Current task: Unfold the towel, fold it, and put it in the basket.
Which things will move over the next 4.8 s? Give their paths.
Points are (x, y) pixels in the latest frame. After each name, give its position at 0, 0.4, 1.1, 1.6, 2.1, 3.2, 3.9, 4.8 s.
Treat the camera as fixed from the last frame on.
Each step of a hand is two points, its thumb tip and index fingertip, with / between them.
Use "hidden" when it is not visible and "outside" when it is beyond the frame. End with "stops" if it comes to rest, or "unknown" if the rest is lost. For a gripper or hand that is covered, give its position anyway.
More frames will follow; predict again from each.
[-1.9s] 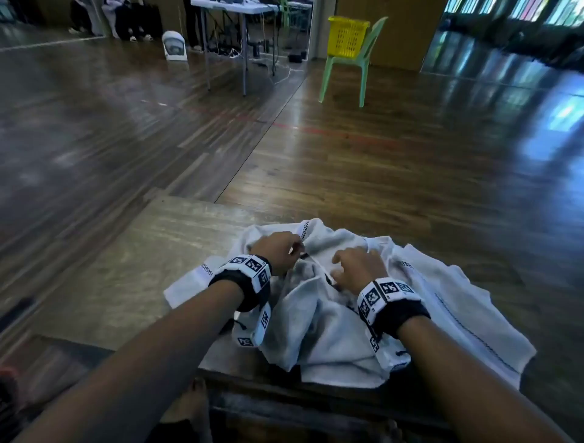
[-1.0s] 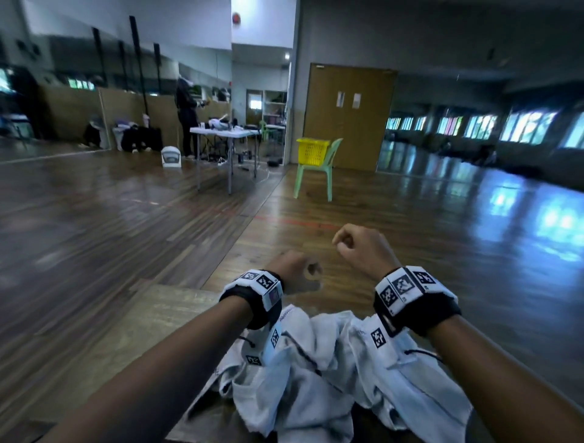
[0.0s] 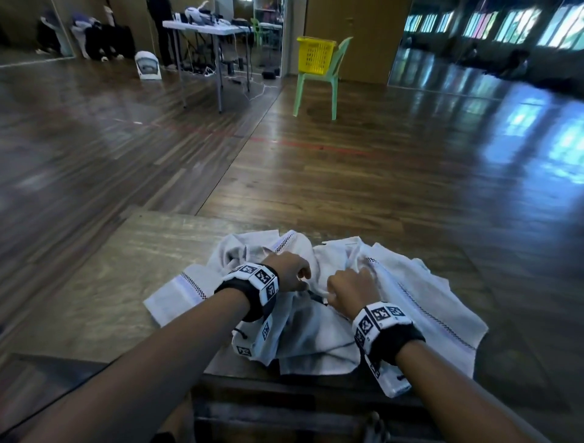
white towel with checkered stripe: (312, 320) (331, 258) (525, 27) (488, 127) (477, 126) (488, 197) (486, 231) hidden
left hand: (306, 286)/(307, 275) (331, 202)/(334, 201) outside (273, 20)/(266, 23) outside outside/(364, 28) (282, 41)/(256, 50) unknown
right hand: (329, 290)/(336, 294) (361, 195)/(362, 199) outside outside outside outside outside unknown

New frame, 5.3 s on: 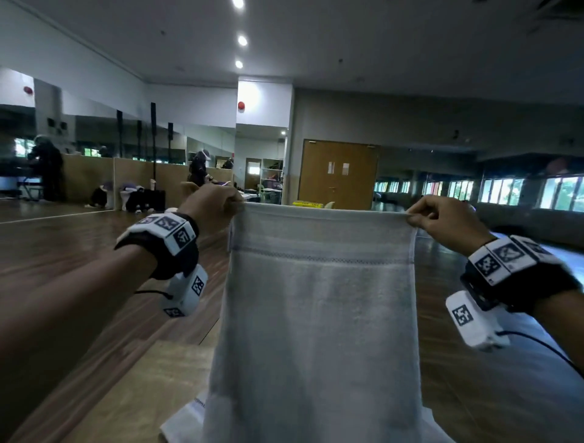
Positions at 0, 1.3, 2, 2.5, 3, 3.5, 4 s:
white towel with checkered stripe: (318, 343) outside (300, 424) (300, 426) (301, 427) (300, 431) (299, 432)
left hand: (234, 205)/(238, 205) outside (236, 437)/(247, 437) outside outside outside outside
right hand: (407, 217)/(407, 217) outside outside outside outside outside outside

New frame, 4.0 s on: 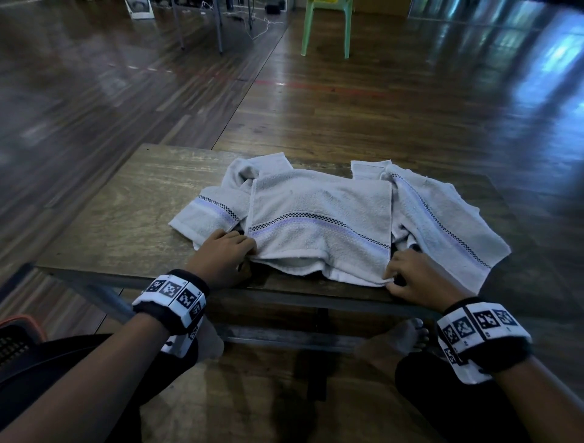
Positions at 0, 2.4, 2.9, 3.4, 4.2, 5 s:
white towel with checkered stripe: (319, 227) (340, 254) (315, 232) (314, 245) (311, 258) (315, 288)
left hand: (242, 276)/(248, 258) (201, 83)/(189, 93) (231, 196)/(230, 195) (233, 262)/(240, 259) (217, 299)/(233, 279) (239, 249)/(232, 251)
right hand: (386, 287)/(386, 281) (524, 104)/(513, 99) (415, 201)/(408, 196) (397, 284)/(388, 275) (396, 315)/(391, 297) (403, 264)/(401, 265)

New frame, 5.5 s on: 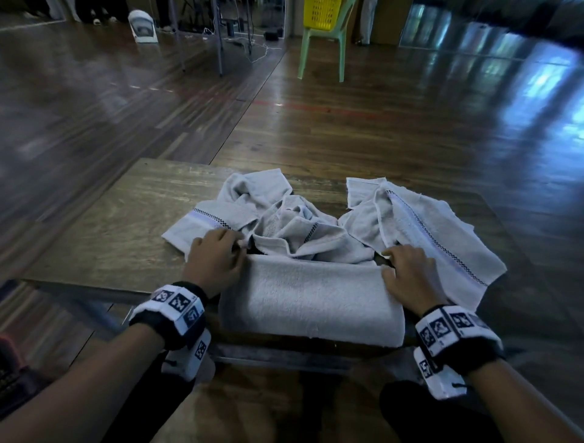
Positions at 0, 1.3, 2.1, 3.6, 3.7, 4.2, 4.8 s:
white towel with checkered stripe: (312, 300) (307, 286) (285, 275) (288, 294) (284, 296) (282, 299) (275, 280)
left hand: (244, 250)/(243, 241) (299, 298)/(283, 264) (347, 356)/(351, 319) (239, 306)/(240, 312) (243, 302)/(239, 311) (239, 304)/(234, 308) (225, 260)/(221, 258)
right hand: (385, 265)/(384, 254) (350, 280)/(370, 256) (370, 270)/(373, 262) (273, 240)/(274, 242) (272, 244)/(274, 244) (269, 253)/(266, 243) (289, 228)/(289, 225)

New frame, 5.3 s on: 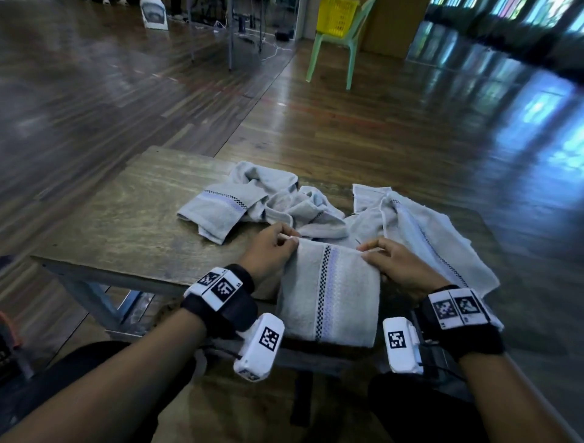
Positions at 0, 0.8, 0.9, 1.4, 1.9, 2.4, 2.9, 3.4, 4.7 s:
white towel with checkered stripe: (328, 292) (331, 302) (331, 302) (332, 299) (338, 298) (333, 297) (341, 299) (386, 301) outside
left hand: (296, 236)/(298, 239) (315, 263)/(316, 262) (314, 261)/(315, 261) (319, 254)/(327, 251) (337, 287)/(329, 259) (303, 274)/(298, 280) (316, 283)/(306, 288) (350, 269)/(345, 270) unknown
right hand: (360, 252)/(357, 252) (364, 269)/(362, 265) (363, 269)/(363, 267) (369, 270)/(366, 269) (358, 287)/(363, 265) (365, 287)/(373, 290) (373, 298)/(372, 297) (468, 301)/(446, 282) outside

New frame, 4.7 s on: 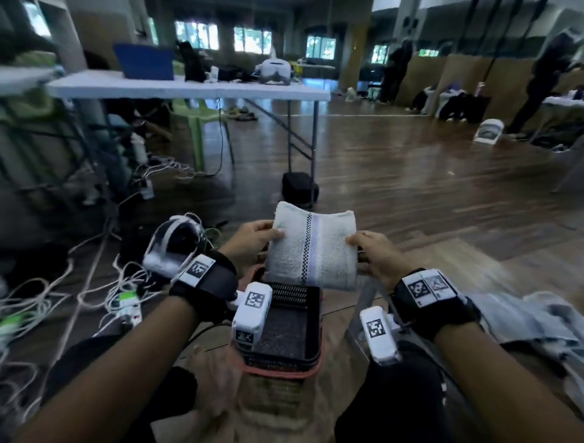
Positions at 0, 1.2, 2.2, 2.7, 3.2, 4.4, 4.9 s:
white towel with checkered stripe: (312, 248) (285, 318) (285, 311) stops
white towel with checkered stripe: (511, 315) (511, 315) (511, 315) (511, 315) (511, 315) (532, 324) (540, 320)
left hand: (285, 232)/(288, 225) (271, 308)/(265, 300) (277, 295)/(272, 300) (328, 222)/(319, 222) (464, 233)/(440, 234) (481, 314)/(493, 313) (520, 317)/(522, 312)
right hand: (346, 240)/(344, 242) (298, 312)/(303, 312) (287, 313)/(298, 317) (360, 235)/(372, 246) (517, 275)/(530, 285) (500, 336)/(510, 333) (545, 318)/(544, 322)

